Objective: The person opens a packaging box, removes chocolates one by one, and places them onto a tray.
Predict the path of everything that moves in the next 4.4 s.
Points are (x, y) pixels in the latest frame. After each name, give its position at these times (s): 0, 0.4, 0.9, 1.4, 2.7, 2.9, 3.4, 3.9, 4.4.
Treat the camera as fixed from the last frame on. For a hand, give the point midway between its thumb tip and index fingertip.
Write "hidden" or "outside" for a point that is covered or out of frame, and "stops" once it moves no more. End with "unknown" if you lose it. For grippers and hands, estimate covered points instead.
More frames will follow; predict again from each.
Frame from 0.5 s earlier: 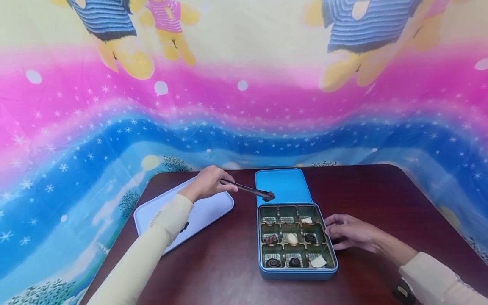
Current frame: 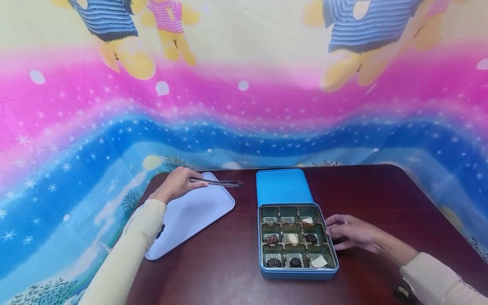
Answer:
metal tongs: (217, 182) (194, 181) (176, 186) (167, 188) (222, 179) (237, 183) (267, 194) (285, 203) (292, 206)
dark square chocolate: (238, 185) (214, 182) (195, 186) (186, 188) hidden hidden (189, 189) stops
left hand: (208, 185) (186, 184) (167, 189) (160, 193) (213, 181) (228, 183) (260, 193) (277, 201) (286, 203)

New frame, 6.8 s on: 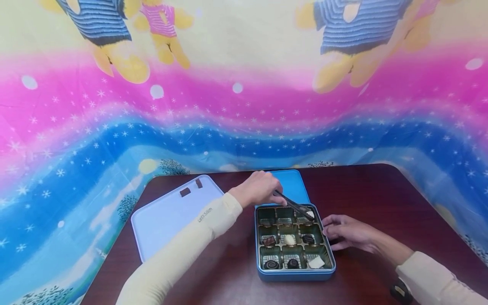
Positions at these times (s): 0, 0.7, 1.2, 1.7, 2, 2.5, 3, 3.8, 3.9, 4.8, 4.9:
metal tongs: (291, 203) (280, 191) (255, 183) (228, 182) (212, 184) (198, 188) (189, 191) (185, 191) (187, 190) (230, 209) (236, 214)
white heart-shaped chocolate: (310, 214) (302, 198) (279, 188) (250, 182) (235, 181) (219, 184) (209, 188) (205, 196) stops
left hand: (286, 203) (272, 189) (248, 185) (220, 184) (206, 186) (191, 191) (183, 196) (179, 196) (181, 196) (223, 213) (227, 217)

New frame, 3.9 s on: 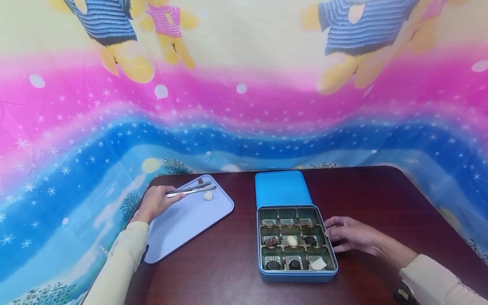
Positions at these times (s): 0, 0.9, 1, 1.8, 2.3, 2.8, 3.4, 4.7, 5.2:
metal tongs: (190, 190) (233, 209) (239, 214) (250, 228) (253, 229) (256, 229) (258, 230) (256, 223) (246, 209)
brown ridged chocolate: (271, 242) (271, 242) (271, 242) (271, 242) (271, 242) (271, 242) (270, 241) (272, 237) (266, 220)
left hand: (184, 195) (225, 213) (230, 217) (241, 227) (244, 228) (248, 228) (251, 228) (248, 221) (237, 209)

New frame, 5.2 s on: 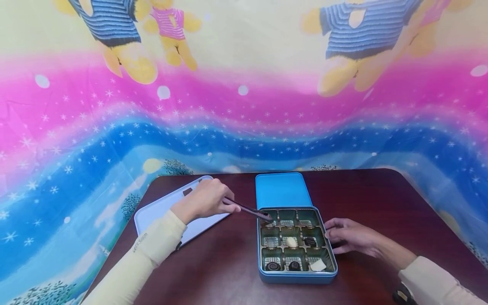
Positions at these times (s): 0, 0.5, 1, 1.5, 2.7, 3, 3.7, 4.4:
metal tongs: (247, 209) (228, 196) (211, 193) (203, 197) (211, 196) (226, 199) (255, 213) (270, 223)
brown ridged chocolate: (267, 220) (246, 202) (228, 200) (219, 203) (220, 207) (220, 207) hidden hidden
left hand: (238, 209) (220, 197) (203, 195) (196, 199) (202, 199) (217, 201) (243, 211) (259, 219)

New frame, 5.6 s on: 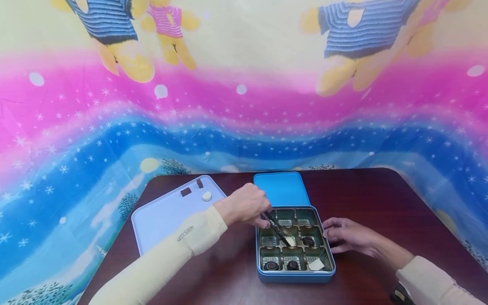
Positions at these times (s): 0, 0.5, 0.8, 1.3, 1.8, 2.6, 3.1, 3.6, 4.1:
metal tongs: (276, 227) (278, 228) (277, 228) (276, 227) (276, 226) (264, 211) (236, 197) (216, 192) (196, 191)
white oval chocolate: (291, 241) (291, 241) (292, 242) (293, 242) (294, 240) (285, 223) (259, 205) (238, 196) (219, 193)
left hand: (269, 221) (272, 222) (270, 224) (268, 224) (266, 221) (253, 208) (226, 197) (205, 194) (187, 194)

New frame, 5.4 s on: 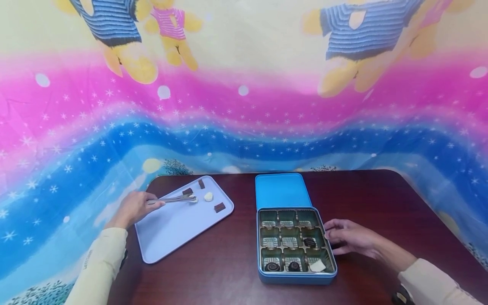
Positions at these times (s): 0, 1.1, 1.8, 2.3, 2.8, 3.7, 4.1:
metal tongs: (172, 200) (197, 193) (239, 197) (257, 203) (274, 214) (292, 225) (294, 226)
left hand: (162, 204) (188, 198) (229, 201) (247, 204) (263, 212) (285, 219) (286, 221)

